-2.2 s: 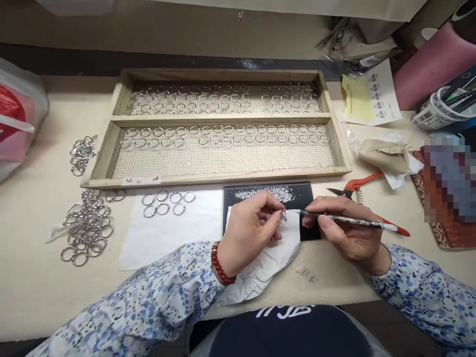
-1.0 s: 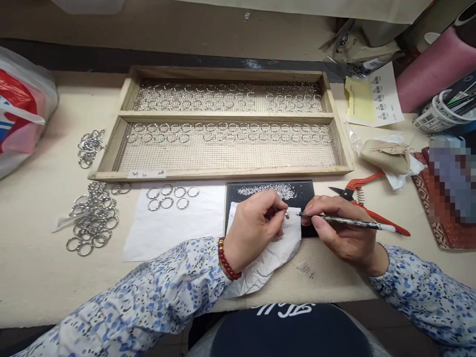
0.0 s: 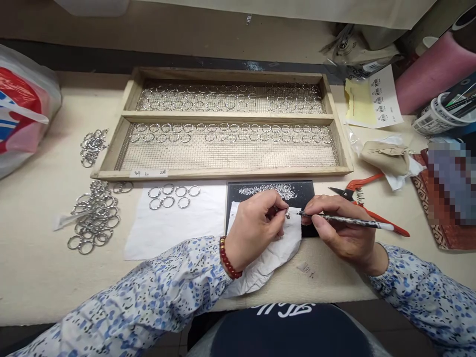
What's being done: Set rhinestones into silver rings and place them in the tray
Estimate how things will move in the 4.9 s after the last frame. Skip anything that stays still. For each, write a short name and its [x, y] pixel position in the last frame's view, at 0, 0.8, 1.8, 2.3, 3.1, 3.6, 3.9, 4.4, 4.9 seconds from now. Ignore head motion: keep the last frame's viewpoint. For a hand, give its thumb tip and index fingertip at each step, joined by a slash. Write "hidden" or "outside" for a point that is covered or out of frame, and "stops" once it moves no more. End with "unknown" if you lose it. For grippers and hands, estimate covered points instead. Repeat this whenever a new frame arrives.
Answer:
patterned rhinestone picker pencil: [346, 220] [347, 220] [346, 220] [343, 219] [341, 236] [339, 215] [337, 215] [341, 207] [339, 207]
right hand: [314, 218]/[306, 215] [315, 218]/[307, 216] [314, 219]/[306, 215] [314, 216]/[309, 216] [315, 224]/[305, 226] [311, 213]/[308, 215] [308, 213]/[306, 215] [313, 208]/[312, 213] [311, 209]/[307, 213]

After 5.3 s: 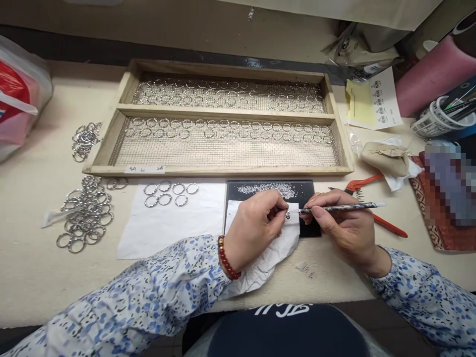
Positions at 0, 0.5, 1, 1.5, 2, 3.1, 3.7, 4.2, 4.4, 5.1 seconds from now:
patterned rhinestone picker pencil: [341, 207] [344, 210] [347, 205] [339, 201] [346, 202] [346, 216] [346, 216] [337, 201] [336, 201] [346, 217]
right hand: [313, 209]/[310, 212] [315, 210]/[311, 211] [319, 203]/[316, 205] [314, 199]/[313, 200] [318, 199]/[317, 201] [314, 217]/[310, 217] [313, 218]/[311, 216] [312, 200]/[311, 200] [311, 199]/[310, 201] [312, 217]/[310, 217]

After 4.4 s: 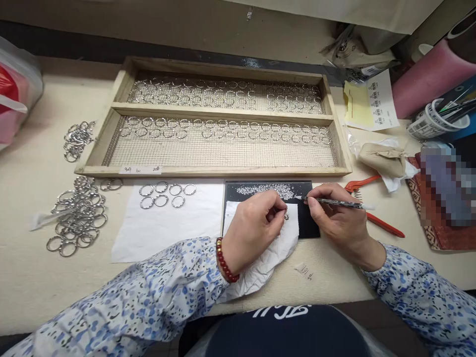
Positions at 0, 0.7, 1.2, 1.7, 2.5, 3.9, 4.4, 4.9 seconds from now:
patterned rhinestone picker pencil: [335, 202] [345, 218] stops
right hand: [310, 200]/[309, 202] [311, 218]/[309, 218] [311, 219]/[309, 219] [312, 217]/[309, 217] [311, 218]/[309, 217] [313, 221]/[309, 217] [313, 214]/[311, 214] [313, 218]/[311, 217]

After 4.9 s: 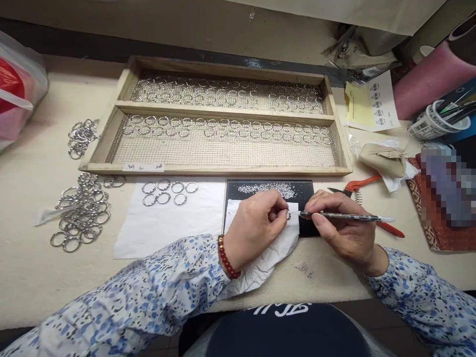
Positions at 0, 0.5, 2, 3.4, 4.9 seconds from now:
patterned rhinestone picker pencil: [345, 216] [346, 217] [348, 226] [349, 214] [344, 211]
right hand: [314, 217]/[312, 215] [314, 218]/[311, 215] [311, 224]/[308, 225] [316, 211]/[314, 212] [318, 208]/[312, 202]

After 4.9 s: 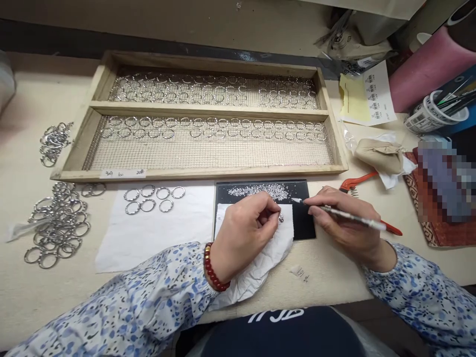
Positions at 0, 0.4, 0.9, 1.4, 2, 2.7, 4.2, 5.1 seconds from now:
right hand: [312, 210]/[305, 205] [310, 204]/[309, 206] [313, 206]/[312, 206] [310, 219]/[308, 222] stops

